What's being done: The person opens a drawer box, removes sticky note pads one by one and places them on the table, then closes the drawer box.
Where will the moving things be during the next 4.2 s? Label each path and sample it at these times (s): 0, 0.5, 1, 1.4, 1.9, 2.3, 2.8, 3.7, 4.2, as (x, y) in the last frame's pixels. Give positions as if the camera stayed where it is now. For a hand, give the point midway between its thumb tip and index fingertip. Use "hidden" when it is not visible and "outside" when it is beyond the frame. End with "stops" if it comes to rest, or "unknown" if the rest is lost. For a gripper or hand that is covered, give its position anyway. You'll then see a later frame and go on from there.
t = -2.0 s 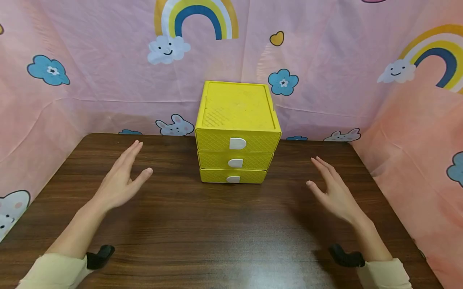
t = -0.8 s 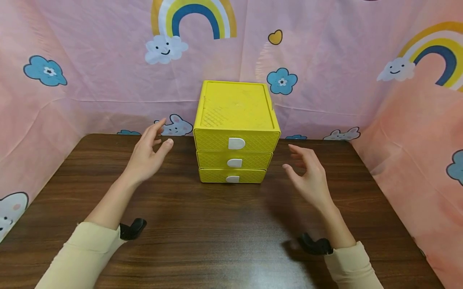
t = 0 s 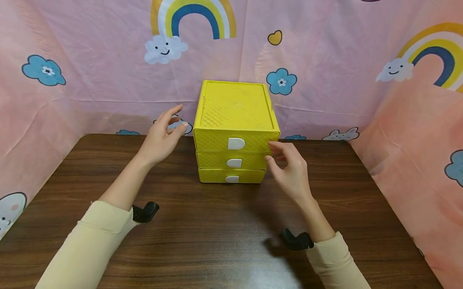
left hand: (179, 114) (186, 107) (192, 105) (195, 105) stops
right hand: (260, 150) (246, 149) (237, 148) (233, 144) (232, 142) (232, 142) (232, 143) (231, 155) (231, 159)

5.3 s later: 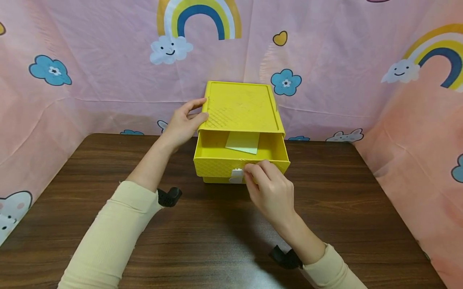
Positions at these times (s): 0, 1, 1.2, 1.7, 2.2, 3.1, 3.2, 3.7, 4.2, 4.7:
yellow drawer with white handle: (241, 155) (241, 160) (242, 161) (242, 164) (242, 166) (241, 171) (241, 172) (241, 175) stops
right hand: (237, 170) (239, 180) (239, 183) (240, 189) (240, 195) (239, 208) (239, 209) (240, 216) (240, 222) (242, 222)

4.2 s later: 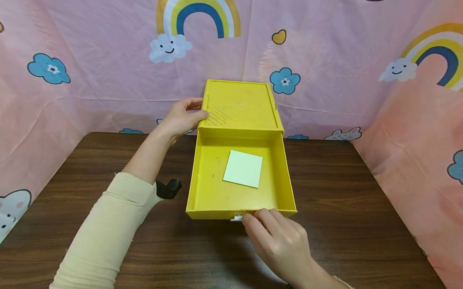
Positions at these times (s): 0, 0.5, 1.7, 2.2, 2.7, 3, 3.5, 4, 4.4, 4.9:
right hand: (240, 218) (242, 219) (241, 220) (242, 214) (238, 213) (235, 212) (236, 200) (233, 187) (228, 175) (225, 170)

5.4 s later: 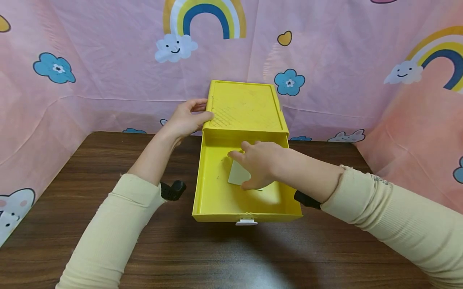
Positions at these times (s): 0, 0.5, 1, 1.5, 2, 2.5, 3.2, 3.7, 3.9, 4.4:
pale green sticky note pad: (245, 172) (245, 172) (246, 171) (246, 172) (242, 169) (245, 165) (251, 159) (262, 153) (269, 152) (282, 150)
right hand: (228, 170) (231, 173) (233, 176) (232, 176) (228, 172) (233, 169) (239, 164) (251, 160) (257, 158) (269, 157)

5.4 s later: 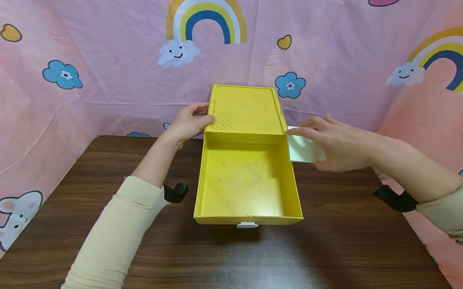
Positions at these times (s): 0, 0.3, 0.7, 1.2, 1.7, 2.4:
pale green sticky note pad: (306, 144) (310, 145) (310, 151) (306, 158) (301, 171) (300, 182)
right hand: (293, 149) (298, 150) (297, 155) (295, 163) (290, 173) (285, 182)

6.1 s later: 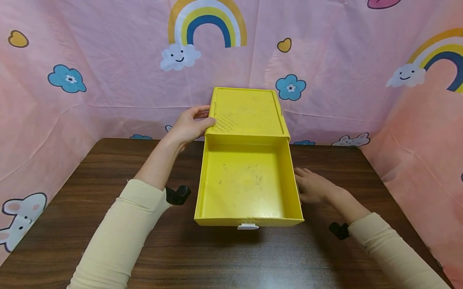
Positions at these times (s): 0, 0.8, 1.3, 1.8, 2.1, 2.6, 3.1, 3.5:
right hand: (280, 186) (287, 174) (289, 170) (292, 166) (292, 165) (286, 174) (269, 192) (256, 208)

